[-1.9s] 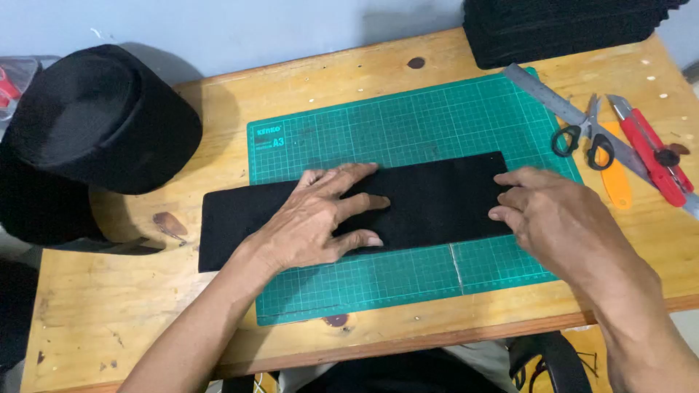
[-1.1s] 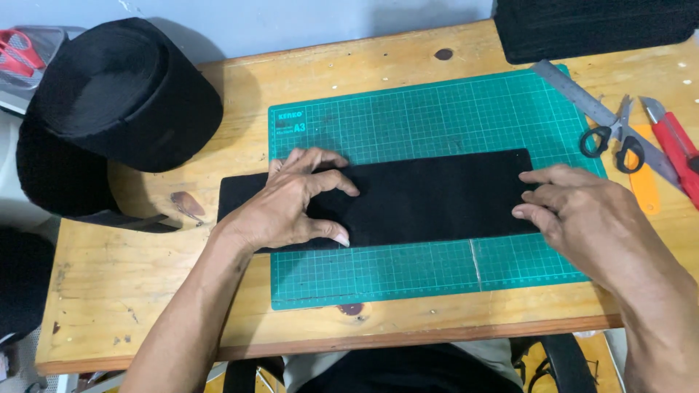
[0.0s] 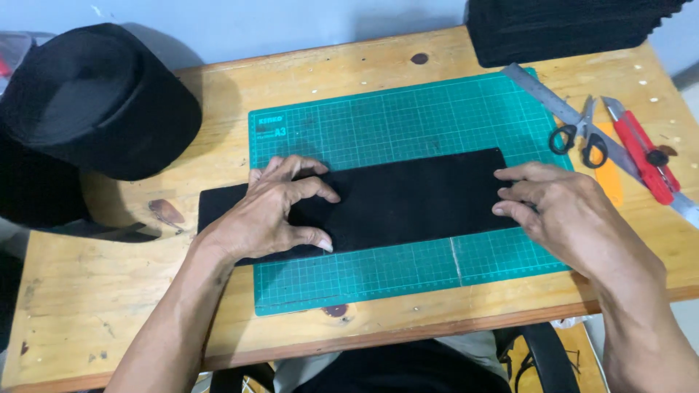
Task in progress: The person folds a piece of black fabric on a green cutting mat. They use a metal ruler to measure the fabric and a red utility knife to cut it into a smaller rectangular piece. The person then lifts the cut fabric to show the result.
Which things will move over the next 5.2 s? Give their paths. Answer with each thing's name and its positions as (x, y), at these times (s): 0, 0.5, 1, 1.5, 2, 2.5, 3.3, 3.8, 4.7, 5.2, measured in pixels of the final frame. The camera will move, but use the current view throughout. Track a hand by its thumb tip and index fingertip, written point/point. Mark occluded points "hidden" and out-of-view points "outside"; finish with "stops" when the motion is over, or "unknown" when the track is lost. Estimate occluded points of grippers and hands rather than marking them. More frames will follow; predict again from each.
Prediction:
black fabric strip: (354, 210) (353, 207) (355, 205) (355, 208) (354, 208) (355, 209) (362, 205) (366, 201) (378, 191) (368, 201)
left hand: (331, 249)/(336, 205) (331, 247)/(337, 207) (332, 246)/(338, 207) (330, 247)/(334, 208) (327, 248)/(339, 207) (424, 213)/(433, 192) (356, 230)/(389, 201) (358, 229)/(392, 202) (378, 220)/(392, 200) (378, 228)/(396, 201)
right hand: (501, 210)/(495, 205) (508, 209)/(499, 198) (506, 207)/(499, 203) (495, 213)/(495, 200) (437, 230)/(497, 194) (436, 229)/(495, 186) (528, 204)/(499, 195) (503, 218)/(500, 189) (512, 202)/(503, 181) (498, 187)/(497, 118)

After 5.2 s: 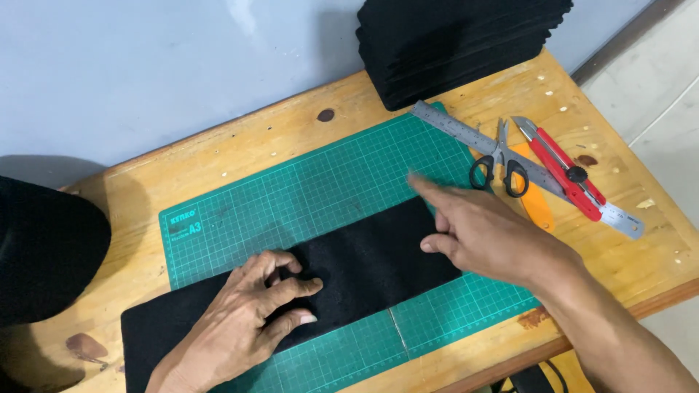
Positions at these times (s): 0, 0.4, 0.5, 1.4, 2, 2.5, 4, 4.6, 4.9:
black fabric strip: (291, 296) (288, 297) (290, 295) (278, 275) (270, 321) (280, 311) (292, 304) stops
left hand: (310, 319)/(323, 286) (307, 321)/(321, 285) (297, 324)/(308, 273) (194, 306)/(210, 310) (374, 318)/(366, 258) (420, 279)/(426, 224) (445, 283)/(432, 219) (442, 276)/(433, 217) (441, 277)/(431, 217)
right hand: (423, 247)/(408, 171) (422, 246)/(419, 161) (421, 244)/(413, 171) (457, 225)/(431, 223) (426, 295)/(432, 278) (465, 261)/(456, 258) (462, 275)/(457, 266) (479, 267)/(461, 259) (469, 278)/(460, 273)

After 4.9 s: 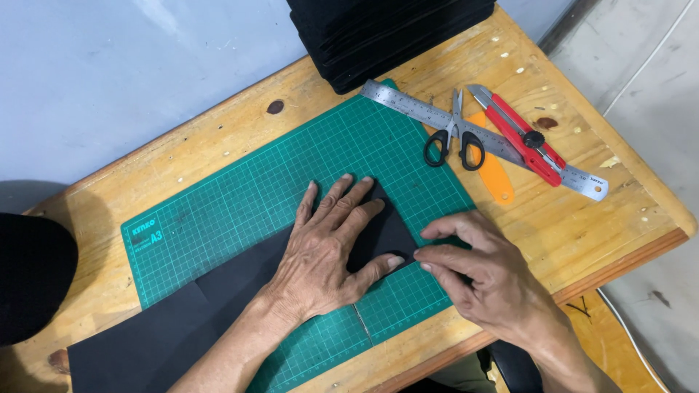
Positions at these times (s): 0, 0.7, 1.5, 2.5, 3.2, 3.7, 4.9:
black fabric strip: (246, 303) (244, 301) (247, 300) (247, 304) (234, 310) (235, 314) (237, 303)
left hand: (394, 262)/(383, 201) (398, 264)/(383, 200) (398, 262)/(384, 202) (399, 265)/(384, 203) (391, 271)/(383, 204) (311, 314)/(312, 254) (254, 353)/(270, 284)
right hand: (426, 259)/(417, 255) (410, 296)/(410, 258) (407, 300)/(407, 257) (424, 271)/(413, 251) (403, 253)/(391, 244) (405, 256)/(396, 249) (407, 248)/(393, 224)

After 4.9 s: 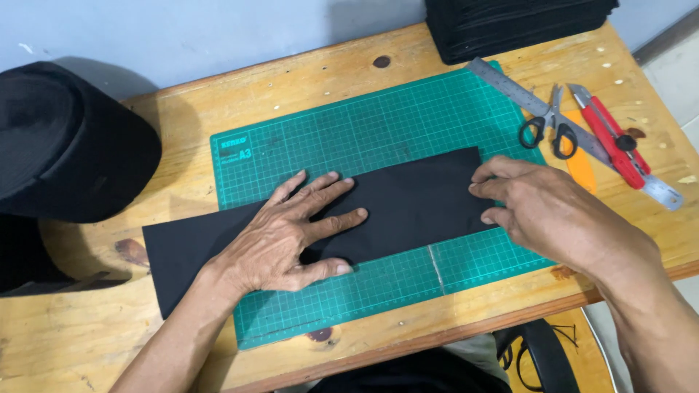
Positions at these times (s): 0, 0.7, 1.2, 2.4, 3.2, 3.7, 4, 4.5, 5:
black fabric strip: (321, 227) (323, 226) (331, 229) (346, 218) (350, 219) (331, 225) (326, 227) stops
left hand: (347, 267)/(365, 212) (343, 263)/(358, 212) (468, 211)/(451, 180) (490, 217)/(482, 168) (492, 218)/(483, 169) (493, 223)/(476, 166) (479, 223)/(462, 180) (466, 224)/(446, 186) (327, 242)/(325, 224)
right hand: (488, 213)/(473, 191) (486, 214)/(471, 188) (486, 216)/(470, 190) (530, 208)/(521, 200) (505, 210)/(503, 189) (476, 228)/(467, 184) (477, 211)/(472, 200) (468, 209)/(475, 202) (483, 214)/(468, 195)

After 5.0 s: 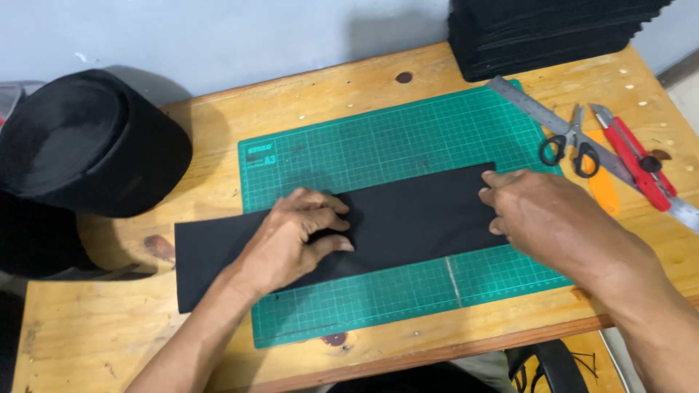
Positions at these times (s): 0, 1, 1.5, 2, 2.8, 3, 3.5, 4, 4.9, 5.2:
left hand: (349, 246)/(347, 228) (335, 270)/(341, 232) (334, 267)/(342, 230) (334, 268)/(349, 238) (325, 280)/(343, 253) (325, 279)/(344, 254) (328, 278)/(345, 253) (328, 280)/(348, 254) (321, 281)/(333, 250) (318, 282)/(321, 240)
right hand: (504, 227)/(489, 208) (500, 231)/(486, 195) (513, 241)/(490, 193) (521, 239)/(491, 195) (523, 239)/(493, 192) (520, 239)/(492, 192) stops

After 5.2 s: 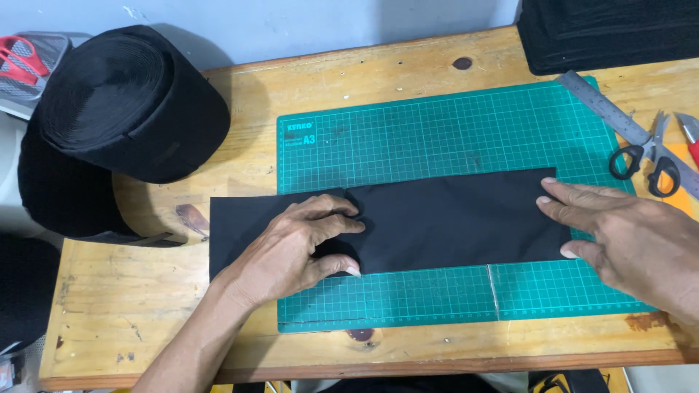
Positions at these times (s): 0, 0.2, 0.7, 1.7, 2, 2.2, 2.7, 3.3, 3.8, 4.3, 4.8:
left hand: (358, 272)/(363, 229) (358, 273)/(361, 218) (366, 268)/(362, 220) (368, 262)/(367, 214) (365, 262)/(367, 215) (358, 255)/(363, 215) (357, 261)/(364, 221) (368, 255)/(372, 223) (369, 262)/(370, 218) (372, 261)/(369, 221) (369, 258)/(364, 215)
right hand: (567, 249)/(542, 200) (569, 249)/(543, 199) (567, 245)/(543, 202) (572, 250)/(545, 198) (577, 245)/(553, 202) (610, 236)/(554, 198) (574, 244)/(564, 178) (566, 243)/(558, 186) (571, 241)/(563, 188) (565, 237)/(551, 195) (422, 266)/(416, 230)

